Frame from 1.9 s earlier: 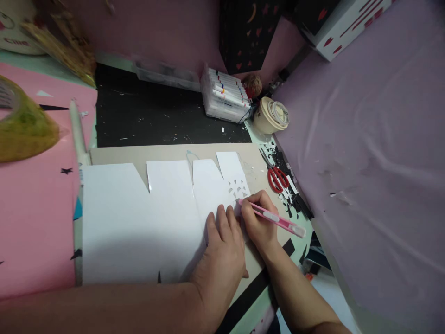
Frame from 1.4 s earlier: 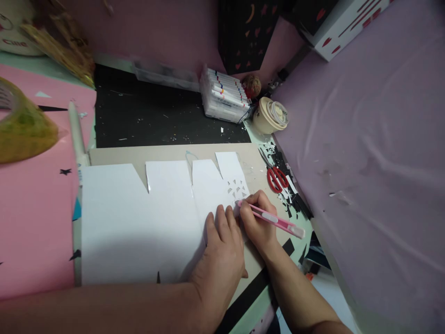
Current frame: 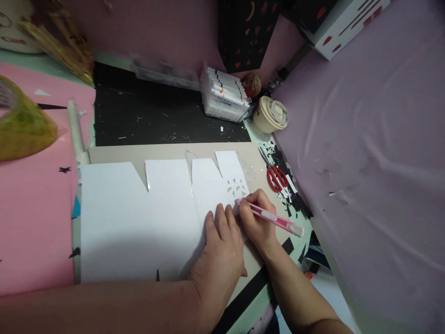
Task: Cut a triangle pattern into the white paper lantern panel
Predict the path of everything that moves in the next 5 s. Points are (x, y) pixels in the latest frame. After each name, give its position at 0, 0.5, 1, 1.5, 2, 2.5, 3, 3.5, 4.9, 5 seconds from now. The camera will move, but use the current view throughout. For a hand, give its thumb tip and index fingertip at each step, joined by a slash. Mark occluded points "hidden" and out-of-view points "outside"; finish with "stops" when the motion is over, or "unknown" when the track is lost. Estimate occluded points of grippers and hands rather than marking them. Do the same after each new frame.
pink craft knife: (269, 217) (270, 218) (271, 219) (268, 220) (264, 225) (266, 231) (267, 234) (269, 235) (268, 221) (268, 221)
right hand: (243, 202)/(248, 209) (242, 206)/(249, 213) (243, 203)/(248, 206) (240, 203)/(245, 209) (235, 206)/(240, 208) (238, 208)/(243, 212) (238, 210)/(245, 215) (241, 213)/(246, 217) (239, 205)/(245, 209) (239, 205)/(245, 209)

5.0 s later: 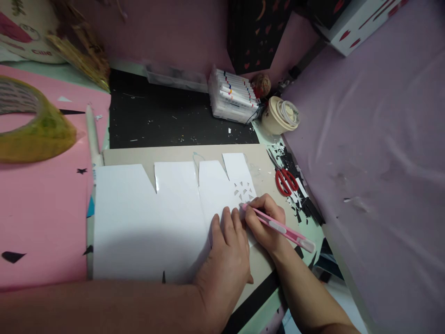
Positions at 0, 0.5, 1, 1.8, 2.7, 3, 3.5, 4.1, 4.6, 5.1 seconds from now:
pink craft knife: (276, 226) (276, 227) (277, 233) (279, 236) (280, 223) (281, 213) (281, 203) (276, 205) (278, 201) (282, 201)
right hand: (246, 208)/(252, 213) (245, 208)/(251, 213) (245, 212)/(251, 218) (246, 215)/(252, 222) (254, 208)/(253, 210) (256, 205)/(254, 201) (252, 204)/(259, 205) (248, 207)/(255, 207) (249, 203)/(258, 205) (254, 204)/(257, 201)

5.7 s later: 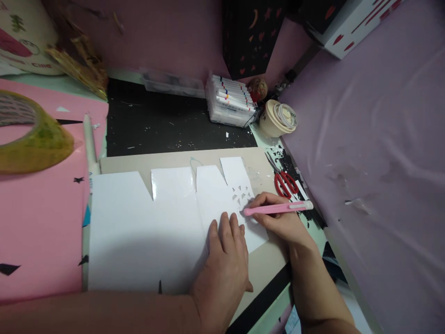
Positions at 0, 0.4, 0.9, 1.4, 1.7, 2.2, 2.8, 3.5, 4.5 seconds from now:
pink craft knife: (277, 209) (276, 207) (278, 209) (277, 210) (279, 210) (263, 222) (261, 222) (293, 203) (282, 204)
left hand: (251, 283)/(243, 226) (251, 282)/(243, 227) (250, 283)/(243, 227) (249, 283)/(242, 227) (249, 283)/(242, 226) (248, 281)/(242, 227) (249, 283)/(242, 226) (248, 282)/(242, 226) (255, 292)/(264, 244)
right hand: (252, 215)/(252, 211) (252, 213)/(251, 210) (254, 217)/(253, 214) (252, 217)/(251, 214) (253, 214)/(253, 210) (243, 220)/(245, 211) (243, 210)/(244, 209) (278, 186)/(284, 185) (274, 185)/(271, 186)

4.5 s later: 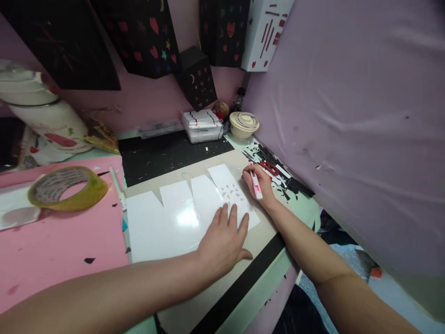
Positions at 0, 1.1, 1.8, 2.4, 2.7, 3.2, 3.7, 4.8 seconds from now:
pink craft knife: (256, 185) (270, 197) (260, 208) (258, 207) (261, 209) (257, 212) stops
left hand: (254, 256)/(251, 218) (249, 257)/(239, 217) stops
right hand: (245, 172)/(244, 174) (248, 193)/(244, 192) (239, 206)/(242, 208) (240, 204)/(239, 205) (240, 203)/(241, 204) (239, 205)/(239, 208) (237, 204)/(238, 208) (239, 208)/(240, 212)

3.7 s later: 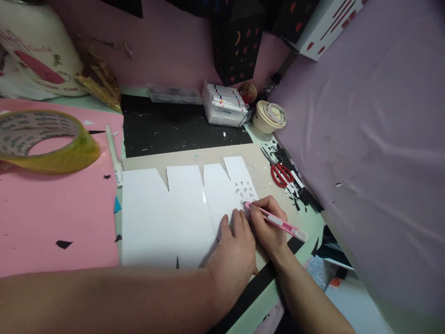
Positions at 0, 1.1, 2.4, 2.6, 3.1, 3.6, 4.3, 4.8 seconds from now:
pink craft knife: (275, 221) (276, 223) (277, 227) (276, 226) (275, 224) (276, 224) (288, 213) (287, 213)
right hand: (253, 206)/(254, 210) (254, 211)/(256, 216) (253, 212)/(255, 216) (253, 211)/(255, 215) (253, 209)/(254, 213) (252, 209)/(253, 213) (267, 198)/(268, 203) (273, 196)/(271, 194)

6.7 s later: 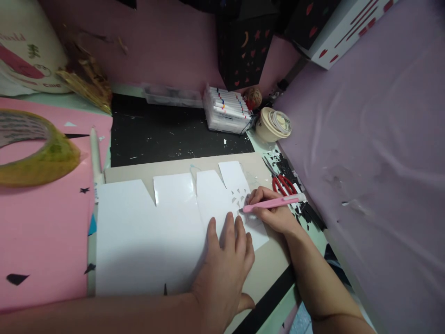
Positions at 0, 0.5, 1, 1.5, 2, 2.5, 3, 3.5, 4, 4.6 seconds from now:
pink craft knife: (273, 203) (275, 202) (274, 203) (273, 201) (275, 201) (280, 210) (277, 211) stops
right hand: (252, 209)/(256, 209) (251, 208)/(257, 208) (252, 211)/(258, 209) (249, 209)/(256, 208) (252, 209)/(258, 208) (259, 222)/(265, 220) (258, 222)/(261, 219) stops

